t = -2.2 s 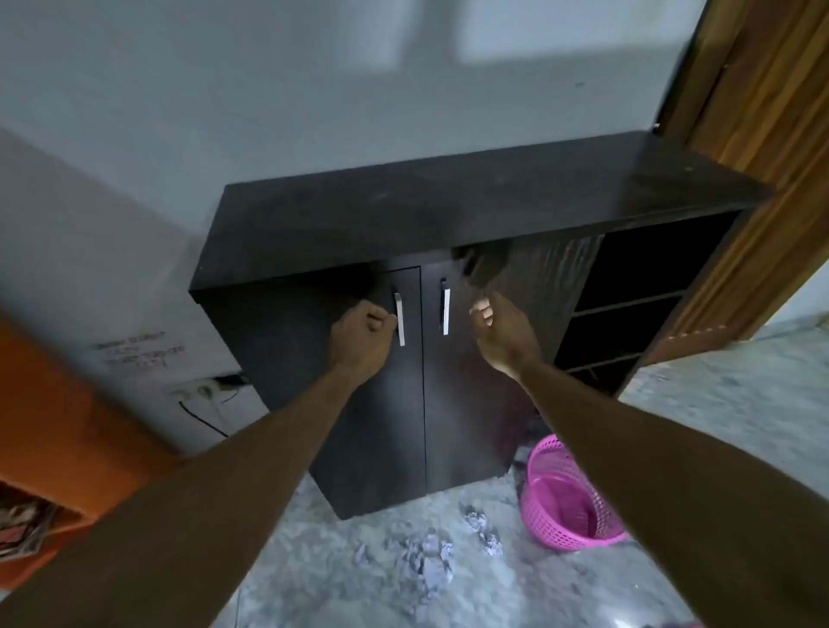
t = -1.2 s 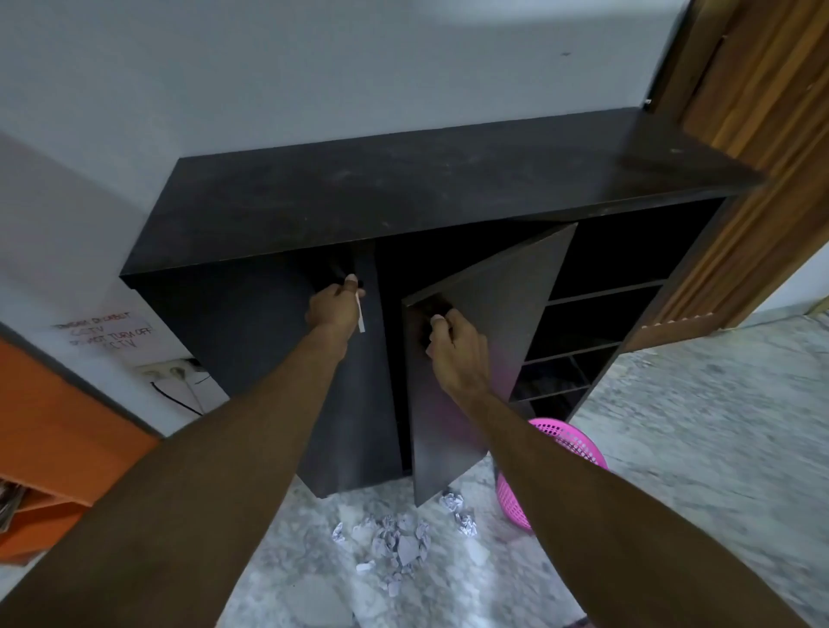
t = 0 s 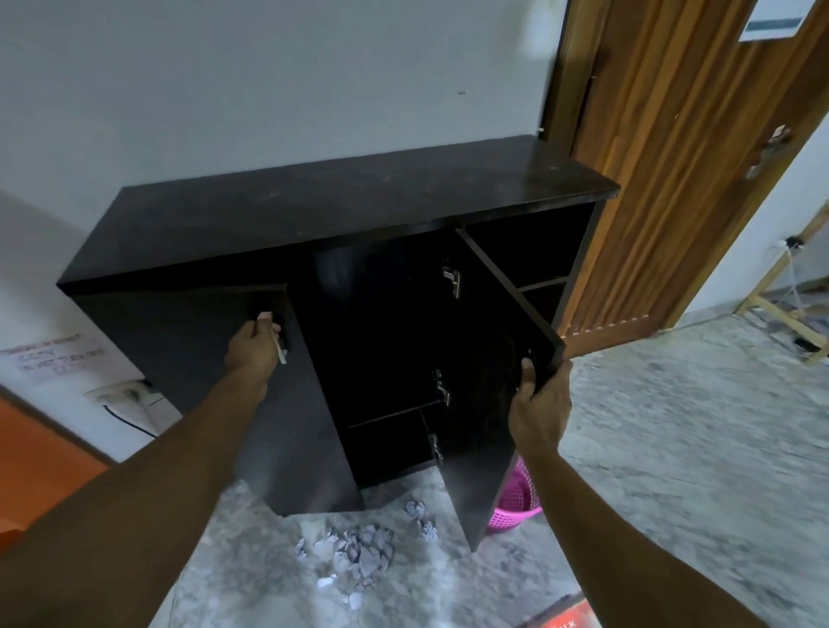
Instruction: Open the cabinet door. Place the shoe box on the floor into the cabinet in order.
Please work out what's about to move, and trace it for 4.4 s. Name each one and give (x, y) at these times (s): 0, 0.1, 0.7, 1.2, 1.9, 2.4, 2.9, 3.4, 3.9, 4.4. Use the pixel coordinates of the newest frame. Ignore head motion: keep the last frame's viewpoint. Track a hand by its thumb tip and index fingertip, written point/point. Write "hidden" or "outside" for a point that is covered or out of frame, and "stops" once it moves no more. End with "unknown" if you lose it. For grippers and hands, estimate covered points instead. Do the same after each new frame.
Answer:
dark cabinet door: (246, 395) (242, 396) (181, 468) (77, 523) (53, 535) stops
dark cabinet door: (492, 382) (497, 383) (473, 396) (465, 398) stops
left hand: (266, 311)/(281, 328) (264, 319)/(280, 334) (151, 425)/(174, 447) outside (263, 476)/(265, 456) (383, 557)/(395, 546) outside outside outside (437, 600)/(453, 586)
right hand: (530, 359)/(547, 355) (536, 359)/(556, 353) (500, 406)/(539, 411) (376, 483)/(391, 465) (418, 491)/(426, 477) outside outside outside outside outside

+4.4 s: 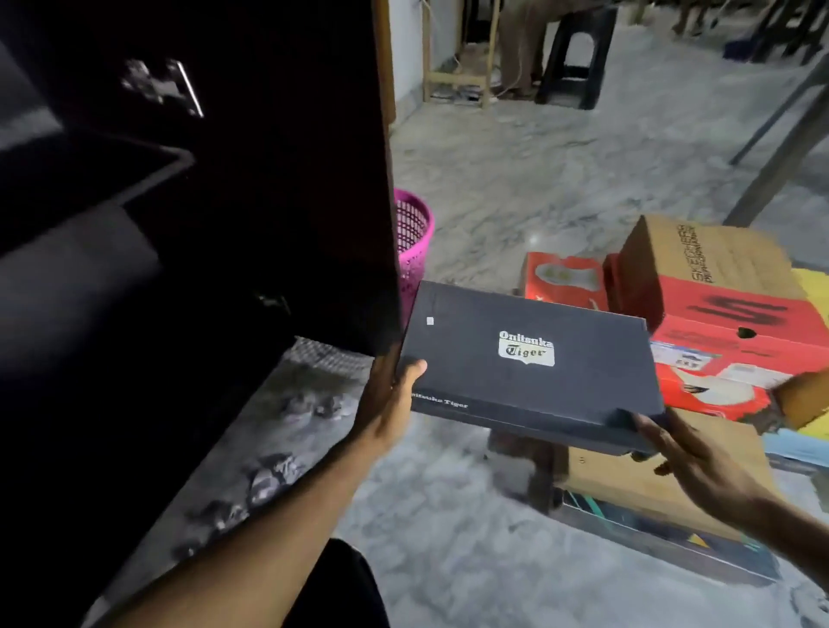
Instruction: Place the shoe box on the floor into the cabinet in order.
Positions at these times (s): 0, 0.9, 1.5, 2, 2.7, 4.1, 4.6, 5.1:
navy Onitsuka Tiger shoe box: (528, 363) (95, 438) (54, 486) (74, 479) stops
tan cardboard shoe box: (661, 473) (661, 473) (661, 473) (661, 473) (661, 473) (198, 384) outside outside
left hand: (421, 362)/(421, 339) (26, 524)/(34, 537) outside (136, 473)/(124, 473) (532, 391)/(528, 384) (108, 458)/(120, 454) outside outside
right hand: (639, 413)/(623, 402) (205, 376)/(212, 370) (141, 403)/(168, 402) (212, 379)/(222, 378) (598, 376)/(598, 371) (292, 361)/(298, 348) (105, 383)/(111, 368) (143, 377)/(157, 370)

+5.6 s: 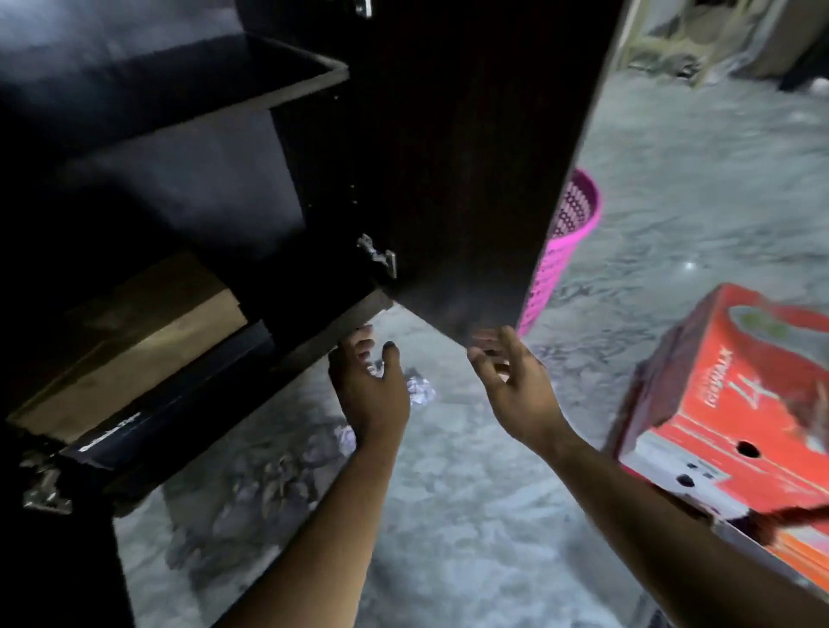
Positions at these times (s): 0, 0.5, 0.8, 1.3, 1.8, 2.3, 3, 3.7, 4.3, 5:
black Foamies shoe box: outside outside outside (738, 602) (454, 360) (143, 256) (77, 290) (80, 307) stops
red GoWalk 4 shoe box: (745, 388) (745, 388) (745, 388) (745, 388) (745, 388) (745, 388) (745, 388) (745, 388) (742, 379) (592, 415)
left hand: (389, 343)/(375, 331) (698, 532)/(681, 510) outside/(703, 598) (614, 526)/(592, 502) (346, 352)/(336, 339) outside/(0, 327) outside (534, 377)/(543, 373) (736, 408)/(707, 415) (529, 362)/(519, 381)
right hand: (473, 350)/(474, 337) outside outside outside (525, 424)/(554, 403) (251, 230)/(275, 221) (213, 245)/(234, 236) (629, 378)/(614, 369) (810, 427)/outside (794, 421)/(754, 409)

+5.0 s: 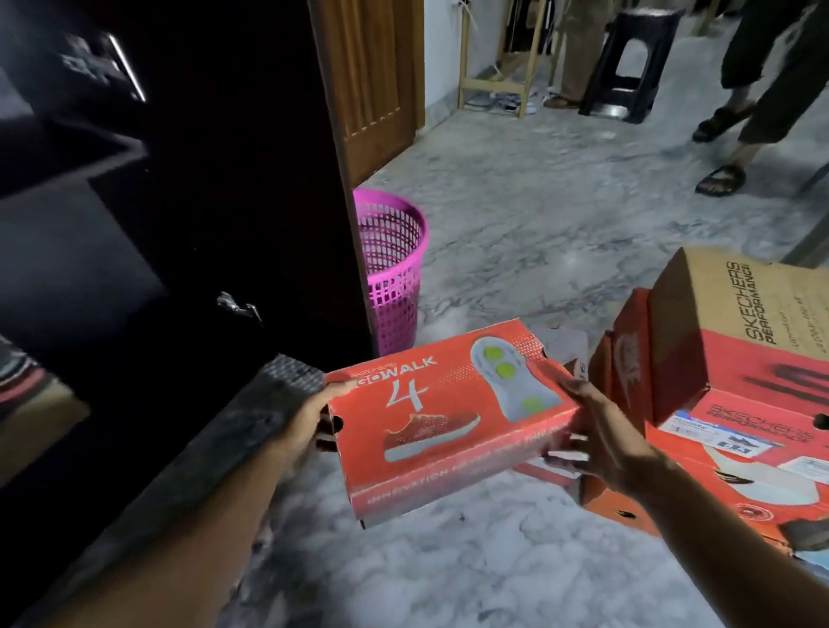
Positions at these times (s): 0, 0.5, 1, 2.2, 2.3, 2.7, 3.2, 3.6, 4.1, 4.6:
red GoWalk 4 shoe box: (451, 414) (329, 371) (213, 363) (153, 339) (148, 337) (156, 347) stops
white Skechers Arch Fit shoe box: (563, 356) (563, 356) (563, 356) (563, 356) (563, 356) (563, 356) (539, 389) (524, 404) (487, 445) (339, 483)
left hand: (358, 385)/(364, 404) (153, 348)/(186, 373) (187, 398)/(191, 412) unknown
right hand: (559, 381)/(538, 378) (394, 384)/(391, 385) (210, 396)/(262, 379) unknown

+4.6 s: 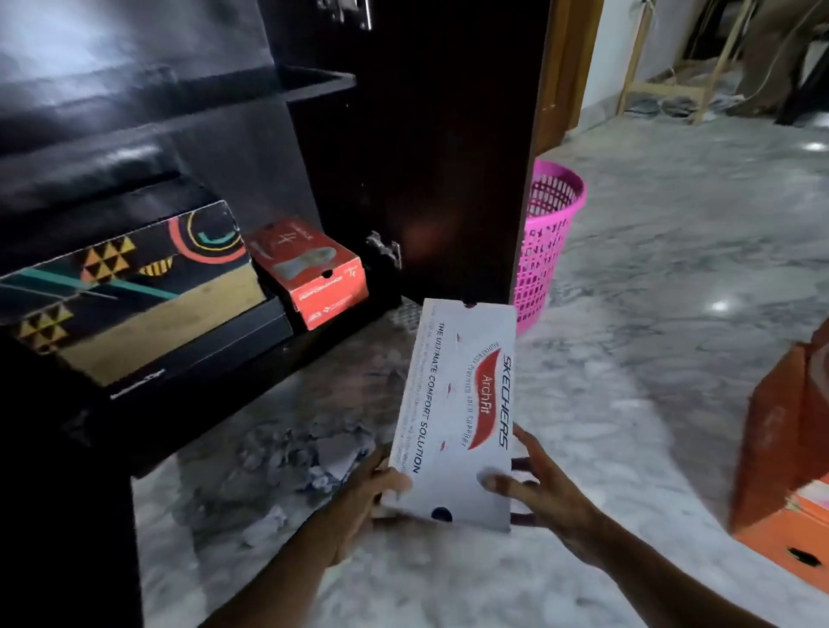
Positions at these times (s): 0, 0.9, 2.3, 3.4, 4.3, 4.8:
white Skechers Arch Fit shoe box: (456, 408) (301, 236) hidden (294, 235) stops
tan and red Skechers Performance shoe box: outside outside outside (810, 369) (419, 199) outside
left hand: (411, 488)/(418, 453) (289, 251)/(287, 272) (792, 288)/(797, 293) (709, 267)/(662, 302) (244, 104)/(292, 192) outside
right hand: (485, 483)/(500, 421) (326, 217)/(338, 248) outside outside (609, 197)/(590, 225) outside

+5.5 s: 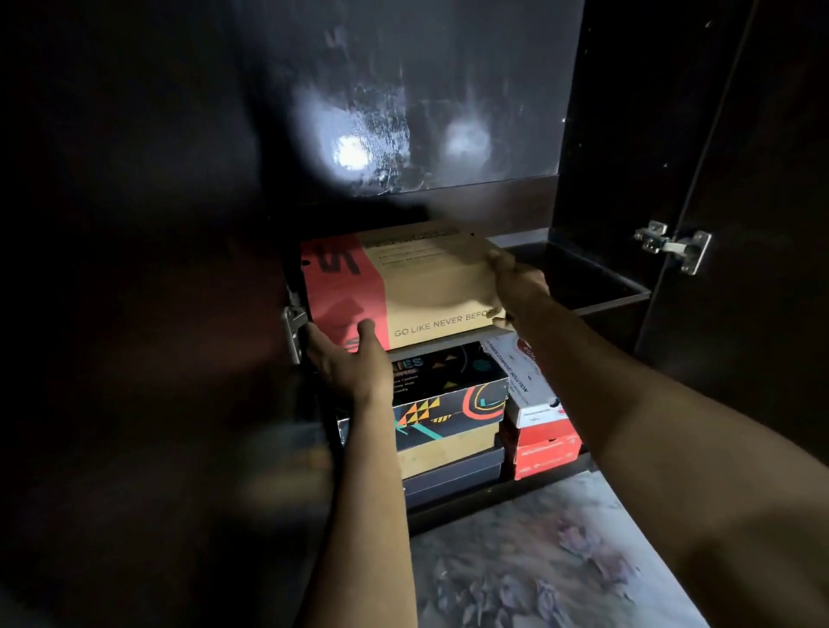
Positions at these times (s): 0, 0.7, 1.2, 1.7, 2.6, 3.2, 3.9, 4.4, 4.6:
tan and red Skechers Performance shoe box: (402, 285) (425, 297) stops
red Nike shoe box with white logo: outside outside outside outside outside (729, 399) (442, 203) (401, 222) (393, 224)
left hand: (364, 316)/(306, 322) (629, 399)/(618, 383) outside outside outside (640, 395)/(615, 378) (345, 180)/(310, 202) (344, 220)/(287, 245) (369, 244)/(293, 258)
right hand: (493, 247)/(497, 275) (745, 415)/(724, 411) outside unknown

